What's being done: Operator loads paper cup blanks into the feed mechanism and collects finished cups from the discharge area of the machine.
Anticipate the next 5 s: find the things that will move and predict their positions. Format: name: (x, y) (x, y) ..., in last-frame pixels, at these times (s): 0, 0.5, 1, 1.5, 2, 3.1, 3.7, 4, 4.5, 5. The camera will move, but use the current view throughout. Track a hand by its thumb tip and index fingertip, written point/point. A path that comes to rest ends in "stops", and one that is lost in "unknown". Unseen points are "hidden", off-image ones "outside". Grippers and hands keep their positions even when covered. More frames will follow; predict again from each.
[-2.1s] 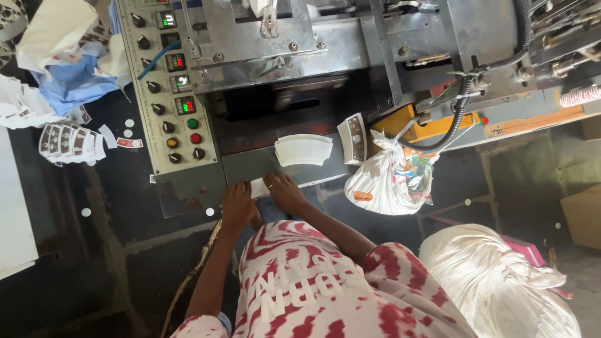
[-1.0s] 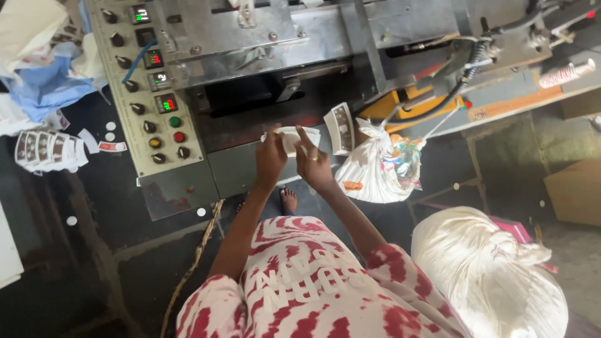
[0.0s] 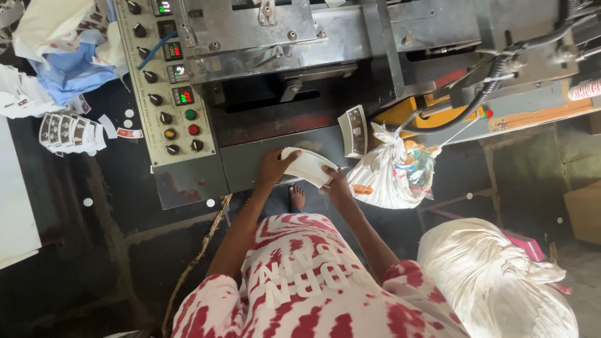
stack of white paper cup blanks: (308, 166) (283, 155) (280, 157) (286, 158) (293, 168) (284, 167) (277, 167) (284, 158) (275, 52) outside
left hand: (299, 155)/(289, 158) (272, 183)/(261, 141) (278, 181)/(249, 145) (289, 183)/(284, 141) (282, 185)/(283, 150) (278, 185)/(265, 152) (271, 190)/(252, 156) (278, 187)/(260, 151) outside outside
right hand: (326, 168)/(324, 166) (302, 174)/(302, 133) (290, 177)/(309, 135) (293, 181)/(303, 136) (301, 184)/(299, 146) (289, 185)/(295, 143) (293, 180)/(294, 141) (304, 172)/(303, 135) unknown

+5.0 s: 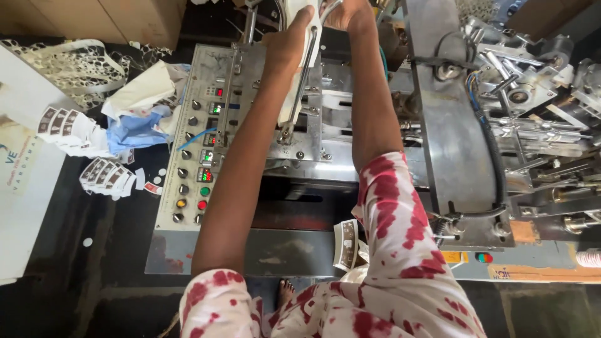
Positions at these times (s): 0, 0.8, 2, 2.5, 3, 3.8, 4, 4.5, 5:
stack of white paper cup blanks: (302, 33) (269, 61) hidden hidden hidden hidden hidden hidden hidden
long stack of brown-printed paper cups: hidden hidden outside outside outside (531, 233) (421, 216) (420, 218) (416, 217)
left hand: (308, 15)/(272, 41) (250, 84)/(260, 88) unknown
right hand: outside (309, 168)/(306, 172) (532, 241)/(539, 241) outside unknown

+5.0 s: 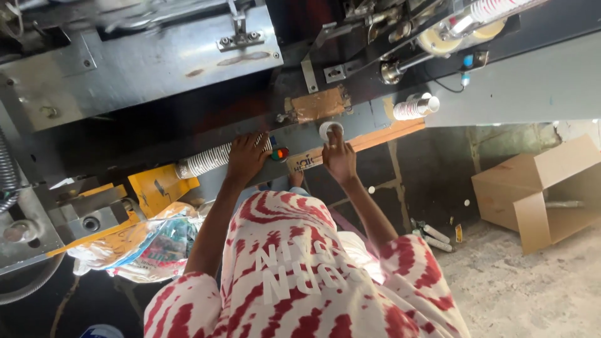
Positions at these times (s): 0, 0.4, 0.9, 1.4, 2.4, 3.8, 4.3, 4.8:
long stack of brown-printed paper cups: (221, 157) (225, 144) (285, 103) (267, 102) stops
single white paper cup: (331, 131) (333, 130) (333, 130) (340, 129) (319, 132) (299, 170) hidden hidden
long stack of red-printed paper cups: (498, 8) (498, 8) (498, 8) outside outside hidden (332, 157) (324, 161)
short stack of white paper cups: hidden hidden hidden hidden hidden (512, 9) (512, 9) outside
left hand: (271, 153)/(266, 134) (231, 158)/(215, 138) (283, 128)/(276, 101) (352, 138)/(352, 115) (334, 140)/(326, 126) (316, 184)/(298, 154) (328, 184)/(312, 153) (321, 192)/(308, 164)
right hand: (325, 145)/(331, 133) (245, 138)/(255, 127) (357, 72)/(360, 68) (471, 3)/outside (472, 3)/outside (598, 70)/outside (343, 193)/(340, 143) outside

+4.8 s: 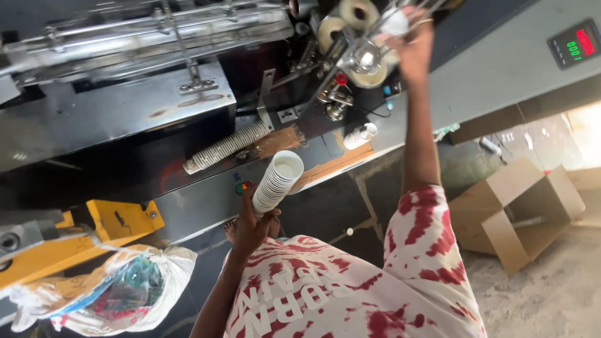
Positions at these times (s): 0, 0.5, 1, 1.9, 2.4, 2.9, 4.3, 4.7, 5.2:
long stack of red-printed paper cups: (276, 183) (261, 184) (258, 185) (250, 182) (188, 196) stops
clear plastic sleeve with green print: hidden hidden hidden hidden hidden hidden (257, 187) (264, 193) (269, 217)
short stack of white paper cups: (394, 23) outside outside hidden hidden hidden hidden hidden hidden
left hand: (277, 211)/(260, 186) (267, 212)/(247, 189) (264, 211)/(245, 188) (260, 206)/(240, 184) (187, 213)/(181, 190) (160, 273)/(156, 274) (244, 241)/(239, 221) (198, 226)/(198, 224) (266, 216)/(268, 211)
right hand: (384, 39)/(408, 9) outside outside (375, 63)/(386, 58) (232, 184)/(230, 188) (281, 171)/(278, 169) (268, 143)/(255, 155) (319, 149)/(309, 155) (270, 221)/(265, 207)

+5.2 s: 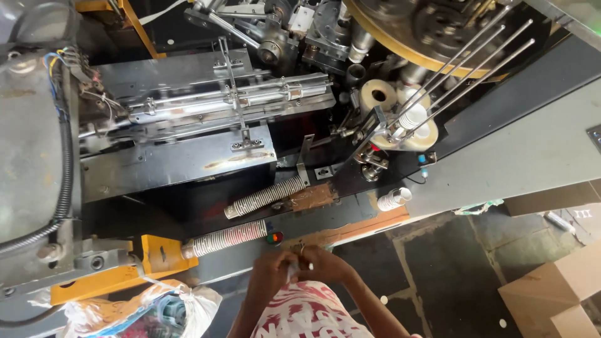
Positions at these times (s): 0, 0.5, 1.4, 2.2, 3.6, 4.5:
long stack of red-printed paper cups: (227, 238) (227, 238) (227, 238) (227, 238) (274, 270) (281, 268)
clear plastic sleeve with green print: (294, 266) (342, 239) (298, 255) (300, 308) (255, 258) (292, 254)
left hand: (291, 264)/(294, 260) (300, 275)/(299, 276) (290, 265)/(295, 259) (294, 323)/(281, 321) (247, 261)/(254, 232) (285, 262)/(276, 231)
right hand: (295, 271)/(292, 256) (397, 200)/(386, 202) (306, 251)/(309, 253) (322, 310)/(332, 298) (262, 246)/(258, 242) (284, 265)/(285, 268)

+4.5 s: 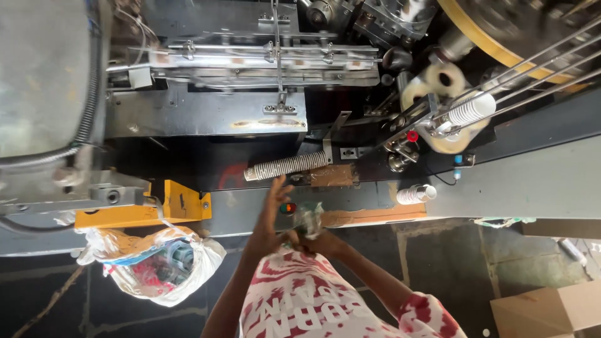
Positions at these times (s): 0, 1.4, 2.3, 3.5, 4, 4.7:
left hand: (300, 234)/(295, 203) (293, 229)/(293, 235) (301, 233)/(303, 224) (174, 254)/(158, 256) (172, 262)/(173, 260) (167, 264)/(161, 255)
right hand: (296, 236)/(296, 238) (301, 229)/(298, 230) (314, 226)/(310, 221) (346, 263)/(349, 262) (287, 253)/(290, 246) (179, 254)/(178, 256)

